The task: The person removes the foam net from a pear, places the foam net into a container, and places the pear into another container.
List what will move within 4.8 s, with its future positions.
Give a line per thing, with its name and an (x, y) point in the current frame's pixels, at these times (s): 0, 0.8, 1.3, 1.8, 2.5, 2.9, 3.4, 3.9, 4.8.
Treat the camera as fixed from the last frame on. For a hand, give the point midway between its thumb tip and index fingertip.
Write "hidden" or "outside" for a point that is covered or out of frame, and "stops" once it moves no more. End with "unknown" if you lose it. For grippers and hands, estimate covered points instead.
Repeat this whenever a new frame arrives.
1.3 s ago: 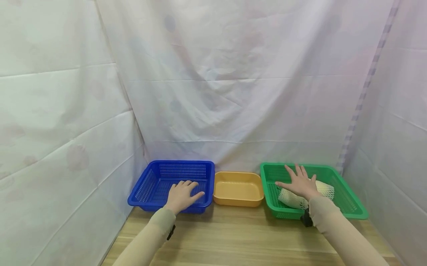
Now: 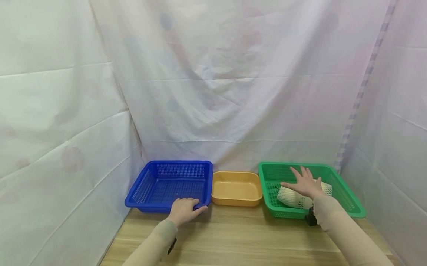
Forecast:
right hand: (289, 177) (284, 184) (283, 190) (284, 192) (285, 196) (286, 196) (288, 197) stops

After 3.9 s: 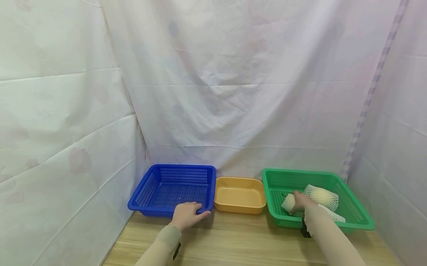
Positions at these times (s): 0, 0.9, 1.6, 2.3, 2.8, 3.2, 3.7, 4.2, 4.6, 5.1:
yellow pear: (294, 204) (295, 202) (295, 198) (296, 194) (296, 191) (296, 188) (294, 186) (290, 188) (283, 188) (275, 190)
white foam net: (294, 205) (295, 203) (295, 198) (296, 195) (297, 192) (297, 189) (295, 187) (290, 188) (283, 189) (275, 190)
right hand: (293, 205) (294, 202) (293, 197) (295, 194) (295, 192) (295, 189) (293, 187) (288, 188) (281, 187) (273, 189)

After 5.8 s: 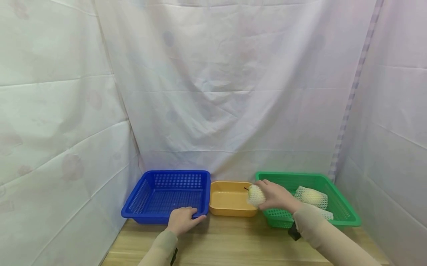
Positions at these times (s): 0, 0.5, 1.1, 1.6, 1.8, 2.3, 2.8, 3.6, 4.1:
yellow pear: (258, 196) (253, 204) (248, 212) (245, 220) (244, 222) (243, 232) (242, 236) stops
white foam net: (260, 197) (254, 205) (250, 214) (246, 222) (245, 224) (244, 234) (244, 238) stops
left hand: (200, 217) (200, 217) (200, 217) (200, 217) (200, 217) (201, 216) (201, 216) (202, 213) (222, 213)
right hand: (256, 197) (251, 205) (248, 214) (244, 222) (243, 225) (242, 236) (242, 239) stops

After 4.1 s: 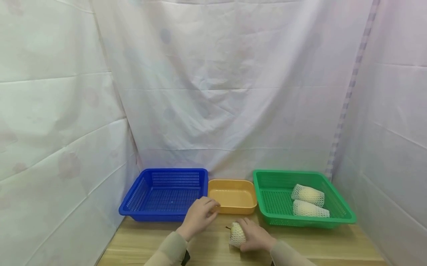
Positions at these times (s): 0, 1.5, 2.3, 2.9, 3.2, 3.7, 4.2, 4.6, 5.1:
left hand: (218, 211) (235, 234) (237, 238) stops

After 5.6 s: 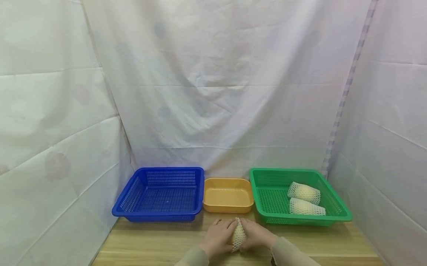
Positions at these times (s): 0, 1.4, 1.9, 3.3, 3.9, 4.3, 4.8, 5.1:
yellow pear: (236, 234) (235, 234) (233, 234) (226, 231) (223, 232) (222, 232) stops
white foam net: (240, 234) (241, 234) (240, 233) (242, 231) (243, 231) (242, 230) (241, 228) (241, 225)
left hand: (237, 237) (235, 236) (233, 236) (225, 234) (222, 234) (221, 235) stops
right hand: (238, 237) (238, 239) (236, 238) (242, 234) (244, 236) (243, 234) (243, 232) (243, 229)

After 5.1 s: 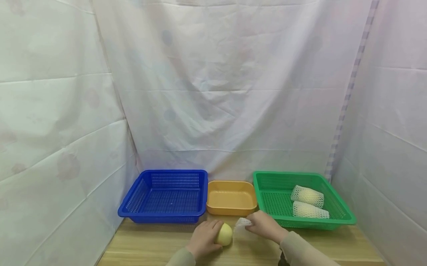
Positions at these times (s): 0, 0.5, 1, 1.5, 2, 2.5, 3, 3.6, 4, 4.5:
white foam net: (244, 226) (243, 219) (242, 207) (240, 196) (239, 192) (237, 197) stops
right hand: (246, 231) (246, 223) (245, 210) (242, 200) (240, 196) (241, 201) (237, 204) (235, 201) (237, 197) (238, 195)

